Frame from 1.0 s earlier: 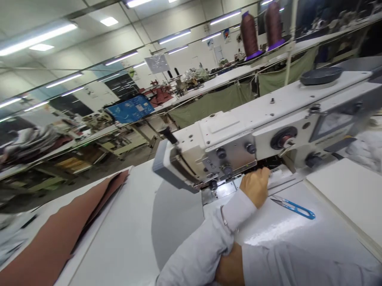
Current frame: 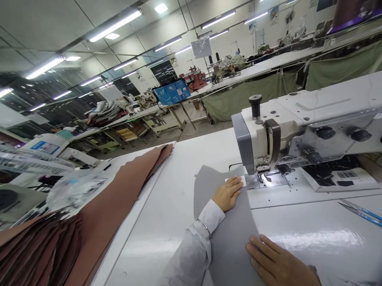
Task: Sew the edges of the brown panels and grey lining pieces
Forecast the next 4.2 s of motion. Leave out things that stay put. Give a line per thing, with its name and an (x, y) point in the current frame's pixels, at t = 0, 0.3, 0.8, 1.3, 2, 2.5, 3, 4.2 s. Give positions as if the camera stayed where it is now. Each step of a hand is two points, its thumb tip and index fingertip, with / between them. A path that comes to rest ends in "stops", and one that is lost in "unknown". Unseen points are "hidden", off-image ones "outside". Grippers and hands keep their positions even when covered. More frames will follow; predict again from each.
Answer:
brown panel with grey backing: (230, 234) (230, 233) (234, 235) (257, 252) (260, 248) (261, 241) (257, 238) (208, 230)
white barcode label: (238, 181) (238, 181) (238, 180) (251, 191) (253, 187) (251, 184) (252, 179) (230, 188)
blue thread snips: (364, 213) (364, 213) (364, 213) (364, 213) (364, 213) (364, 213) (364, 213) (328, 234)
left hand: (239, 191)/(244, 184) (239, 190)/(244, 184) (238, 191)/(245, 187) (256, 206)/(264, 200) (260, 202)/(268, 197) (259, 198)/(267, 193) (256, 191)/(263, 184) (236, 220)/(238, 210)
right hand: (260, 264)/(251, 261) (259, 266)/(249, 261) (243, 211)/(236, 209) (274, 227)/(261, 227) (273, 219)/(268, 224) (272, 215)/(267, 219) (274, 218)/(264, 220) (322, 240)/(312, 226)

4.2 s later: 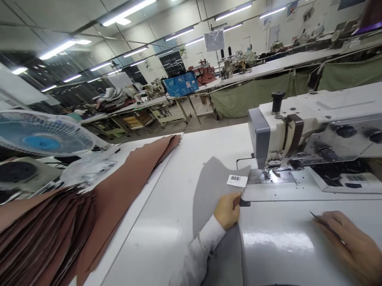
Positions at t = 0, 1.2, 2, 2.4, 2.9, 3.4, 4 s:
brown panel with grey backing: (216, 214) (213, 228) (206, 220) (195, 211) (233, 234) (246, 229) (244, 226)
white barcode label: (237, 180) (241, 199) hidden hidden hidden hidden hidden
blue thread snips: (329, 229) (260, 195) (311, 205) (345, 214) outside stops
left hand: (242, 209)/(244, 201) (237, 238)/(245, 216) (203, 235)/(210, 211) (201, 190)/(203, 174) (242, 212)/(255, 201) (260, 192)/(265, 179) (264, 198)/(271, 189)
right hand: (325, 232)/(315, 220) (256, 197)/(257, 195) (303, 208)/(304, 201) unknown

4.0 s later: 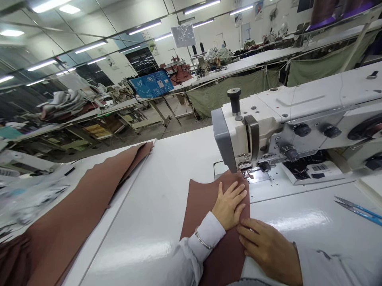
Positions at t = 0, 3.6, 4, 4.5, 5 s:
brown panel with grey backing: (221, 242) (212, 251) (215, 262) (216, 265) (218, 265)
left hand: (242, 204)/(248, 193) (237, 238)/(246, 222) (238, 240)/(249, 214) (242, 245)/(249, 212) (244, 247)/(250, 216)
right hand: (243, 244)/(237, 238) outside/(218, 270) outside/(231, 269) outside/(230, 273) outside/(234, 279)

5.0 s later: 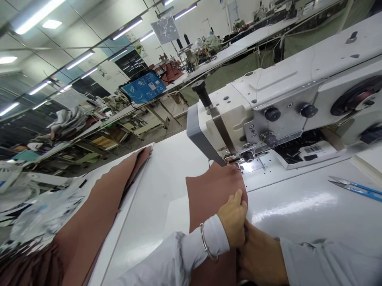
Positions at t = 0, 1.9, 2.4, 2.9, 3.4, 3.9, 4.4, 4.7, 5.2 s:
brown panel with grey backing: (215, 253) hidden hidden (209, 185) (216, 227) (214, 233) (217, 224) (217, 218) (221, 215)

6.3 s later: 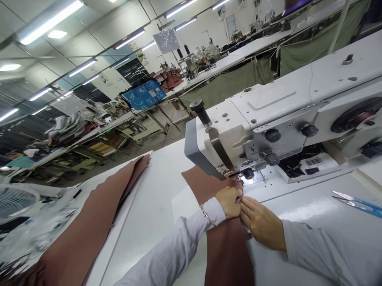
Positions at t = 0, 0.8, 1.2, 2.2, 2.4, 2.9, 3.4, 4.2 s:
brown panel with grey backing: (226, 230) (230, 238) (229, 231) (227, 212) (226, 209) (228, 207) (222, 194) (233, 219)
left hand: (235, 206)/(239, 207) (242, 206)/(244, 196) (242, 207)/(243, 191) (241, 204)/(244, 196) (240, 203)/(244, 194) (237, 189)/(239, 183) (300, 171)/(301, 165) (232, 190)/(236, 188)
right hand: (245, 219)/(235, 209) (256, 234)/(248, 234) (257, 248)/(244, 246) (246, 246)/(235, 242) (246, 244)/(234, 239) (243, 232)/(232, 225) (241, 246)/(248, 247) (243, 240)/(233, 227)

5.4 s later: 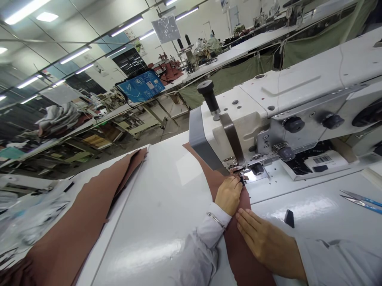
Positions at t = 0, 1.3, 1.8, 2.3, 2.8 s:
brown panel with grey backing: (234, 213) (234, 208) (235, 206) (231, 202) (234, 203)
left hand: (239, 186)/(244, 185) (240, 190)/(241, 178) (237, 186)/(240, 176) (235, 178)/(239, 172) (233, 175)/(236, 171)
right hand: (248, 239)/(235, 225) (250, 218)/(240, 207) (248, 229)/(238, 218) (245, 221)/(235, 211) outside/(246, 284)

